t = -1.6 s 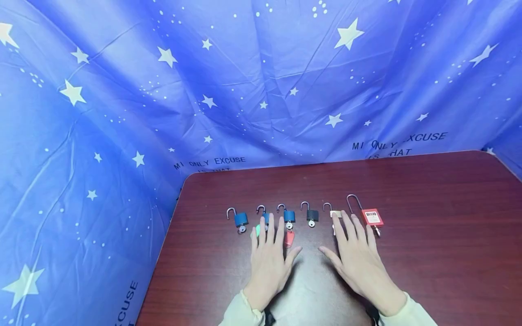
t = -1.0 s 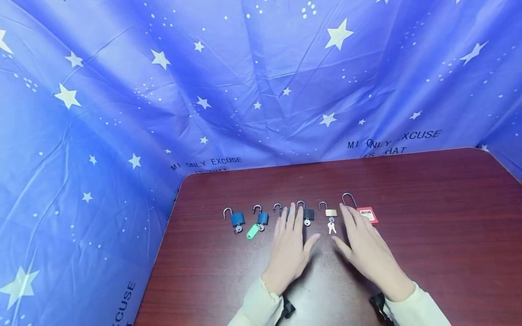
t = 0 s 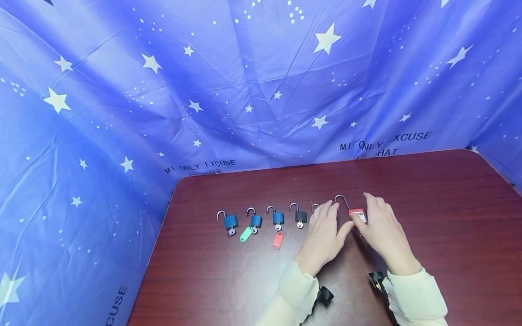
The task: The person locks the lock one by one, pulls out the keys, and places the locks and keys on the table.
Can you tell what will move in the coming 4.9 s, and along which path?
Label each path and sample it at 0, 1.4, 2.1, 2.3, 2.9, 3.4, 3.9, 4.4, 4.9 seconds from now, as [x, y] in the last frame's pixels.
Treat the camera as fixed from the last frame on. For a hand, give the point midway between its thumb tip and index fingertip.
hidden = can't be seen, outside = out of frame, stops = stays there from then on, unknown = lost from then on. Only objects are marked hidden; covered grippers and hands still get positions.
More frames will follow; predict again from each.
red padlock: [357, 215] [358, 214] [355, 207] [351, 208] [349, 209] [349, 207] [344, 206] stops
left hand: [351, 212] [361, 216] [348, 199] [343, 194] stops
right hand: [368, 205] [368, 222] [365, 213] [361, 214] [356, 216] [356, 213] [354, 215] [356, 223] [356, 223]

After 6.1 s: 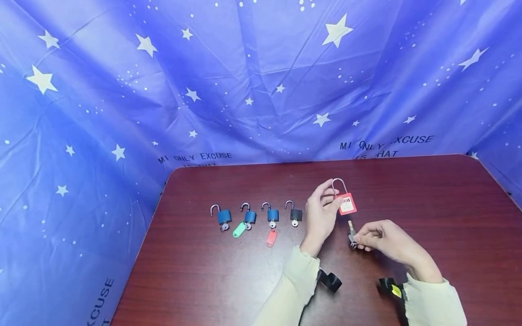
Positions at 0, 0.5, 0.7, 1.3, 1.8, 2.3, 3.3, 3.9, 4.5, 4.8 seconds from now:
red padlock: [346, 203] [360, 210] [364, 216] [361, 215] [360, 207] [339, 202] stops
large silver key on ring: [353, 236] [362, 238] [364, 240] [359, 242] [358, 239] [357, 239] hidden hidden hidden hidden
left hand: [344, 189] [349, 194] [351, 198] [354, 199] [354, 203] [350, 200] [322, 212] [325, 214] [326, 214] [324, 210]
right hand: [363, 241] [375, 244] [375, 244] [370, 249] [370, 246] [372, 240] [333, 215] [329, 216] [330, 213] [333, 210]

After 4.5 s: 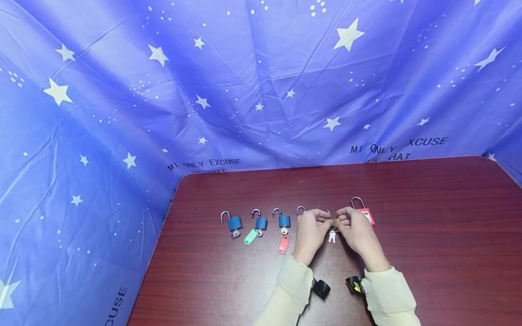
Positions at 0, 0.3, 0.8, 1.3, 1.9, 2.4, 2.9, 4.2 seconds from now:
small brass padlock: [333, 221] [336, 220] [336, 218] [333, 219] [332, 209] [334, 207] [336, 207] [331, 207]
bunch of small silver keys: [333, 235] [337, 231] [338, 229] [336, 230] hidden hidden hidden [340, 212]
left hand: [339, 219] [337, 215] [335, 209] [336, 207] [333, 200] stops

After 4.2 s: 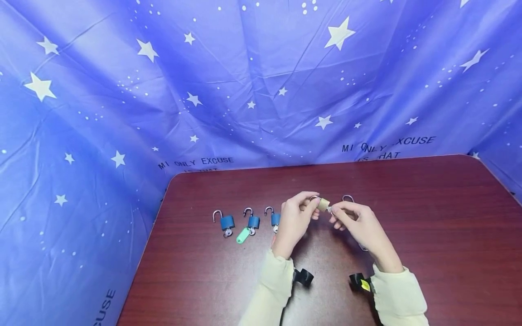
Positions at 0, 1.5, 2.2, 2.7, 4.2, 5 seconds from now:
small brass padlock: [323, 205] [321, 193] [319, 208] [323, 214] stops
bunch of small silver keys: [331, 210] [333, 213] [332, 229] [332, 235] [333, 239] hidden
left hand: [327, 198] [324, 193] [326, 204] [330, 210] [310, 205] [292, 211]
right hand: [339, 211] [343, 214] [342, 229] [342, 236] [344, 231] [310, 217]

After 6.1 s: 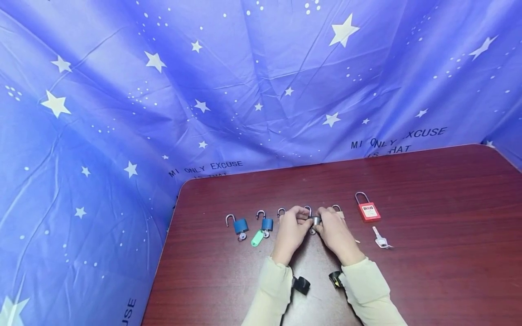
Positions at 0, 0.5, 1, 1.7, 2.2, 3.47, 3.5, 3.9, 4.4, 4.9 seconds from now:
black padlock: [315, 219] [308, 214] [309, 212] [310, 209] [314, 207] [318, 207] [318, 207] [320, 207] [323, 206] [309, 199]
small silver key: [312, 230] [309, 227] hidden hidden hidden hidden hidden [327, 208] [323, 218] [319, 222]
left hand: [318, 216] [310, 204] [310, 203] [307, 201] [309, 201] [317, 202] [317, 202] [316, 202] [320, 202] [307, 196]
right hand: [323, 223] [317, 216] [319, 211] [319, 210] [323, 205] [326, 205] [326, 205] [336, 210] [332, 219] [330, 227]

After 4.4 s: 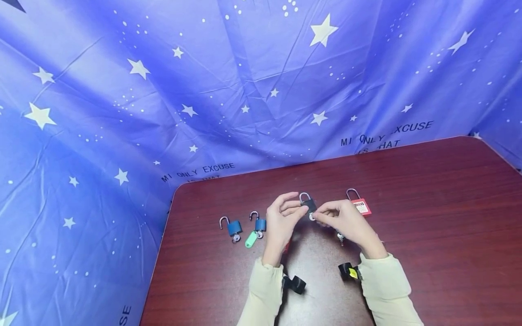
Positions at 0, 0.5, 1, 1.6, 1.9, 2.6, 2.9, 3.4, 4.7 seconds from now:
black padlock: [309, 205] [296, 198] [307, 212] [308, 214] [306, 211] [306, 211] [306, 211] [306, 211] hidden
small silver key: [312, 216] [310, 221] [313, 230] [313, 233] [312, 233] hidden hidden hidden hidden
blue padlock: [271, 215] [271, 215] [271, 215] [271, 215] [271, 215] [268, 220] [261, 220] [263, 219] [254, 214]
left hand: [309, 201] [297, 196] [311, 206] [313, 210] [308, 209] [282, 213] [282, 215] [285, 216] [283, 207]
right hand: [322, 217] [320, 225] [326, 232] [328, 234] [323, 229] [295, 219] [290, 218] [289, 220] [290, 212]

